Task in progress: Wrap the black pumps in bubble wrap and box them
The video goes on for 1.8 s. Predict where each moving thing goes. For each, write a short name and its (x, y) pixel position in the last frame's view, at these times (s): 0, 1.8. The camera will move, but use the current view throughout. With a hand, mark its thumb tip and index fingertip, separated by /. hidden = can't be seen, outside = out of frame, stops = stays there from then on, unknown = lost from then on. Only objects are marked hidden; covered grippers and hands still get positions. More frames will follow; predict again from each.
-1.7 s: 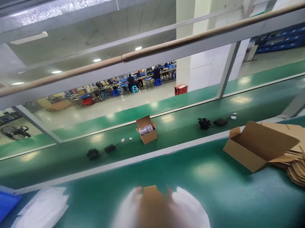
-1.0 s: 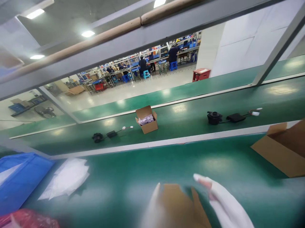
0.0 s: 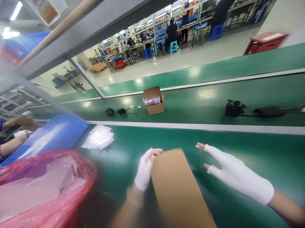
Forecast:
small brown cardboard box: (180, 190) (149, 148)
black pump with cable and controller: (241, 109) (193, 105)
left hand: (157, 158)/(165, 158) (192, 137)/(185, 134)
right hand: (203, 173)/(193, 156) (187, 116)/(189, 110)

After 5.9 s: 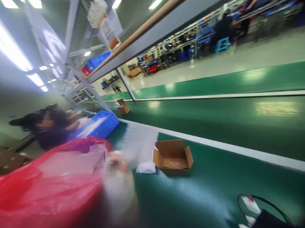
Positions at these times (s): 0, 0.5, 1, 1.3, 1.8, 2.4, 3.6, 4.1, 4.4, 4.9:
black pump with cable and controller: hidden hidden outside outside outside outside outside outside outside (243, 222)
bubble wrap pouch: hidden (281, 216) (300, 217) (300, 217) (300, 217) (263, 210) (281, 209) (266, 216) (262, 212) (232, 197)

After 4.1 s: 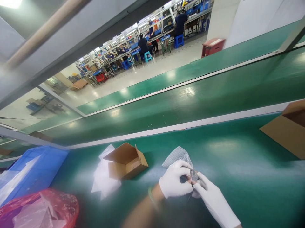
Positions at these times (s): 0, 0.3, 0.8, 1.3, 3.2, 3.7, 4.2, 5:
black pump with cable and controller: (190, 175) (186, 175) (175, 175) (168, 175) (167, 187) (144, 172) (126, 152) (132, 146)
bubble wrap pouch: (180, 163) (177, 162) (166, 164) (165, 165) (186, 166) (159, 161) (122, 143) (131, 143)
left hand: (192, 184)/(190, 183) (188, 186)/(187, 186) (171, 185)/(171, 185) (169, 182)/(163, 177) outside/(150, 162) (144, 214)/(123, 161) (121, 169)/(117, 145) (126, 160)/(129, 148)
right hand: (193, 180)/(192, 172) (190, 180)/(189, 179) (186, 178)/(183, 173) (174, 178)/(174, 185) (181, 183)/(175, 177) (150, 181)/(147, 171) (112, 158)/(120, 157) (131, 149)/(133, 147)

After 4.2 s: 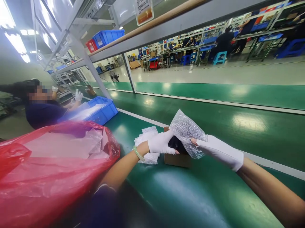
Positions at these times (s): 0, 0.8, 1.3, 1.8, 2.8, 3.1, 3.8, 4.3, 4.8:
small brown cardboard box: (177, 155) (177, 155) (185, 143) (194, 136) (204, 114) stops
black pump with cable and controller: (181, 142) (182, 141) (181, 149) (192, 141) (204, 113) stops
bubble wrap pouch: (188, 133) (184, 138) (181, 149) (193, 141) (204, 113) stops
small brown cardboard box: hidden hidden hidden hidden hidden hidden (235, 212) (246, 219) outside
left hand: (180, 154)/(182, 132) (181, 150)/(185, 141) (179, 157)/(175, 153) (180, 144)/(179, 144) unknown
right hand: (188, 141)/(185, 144) (188, 144)/(187, 142) (187, 145)/(182, 144) (215, 159)/(209, 160) unknown

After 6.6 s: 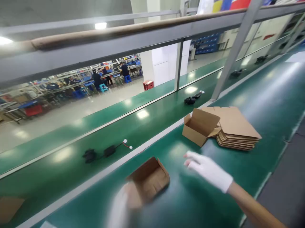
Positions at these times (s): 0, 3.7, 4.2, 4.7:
small brown cardboard box: (148, 182) hidden (148, 152) (148, 152)
small brown cardboard box: (234, 122) hidden outside outside

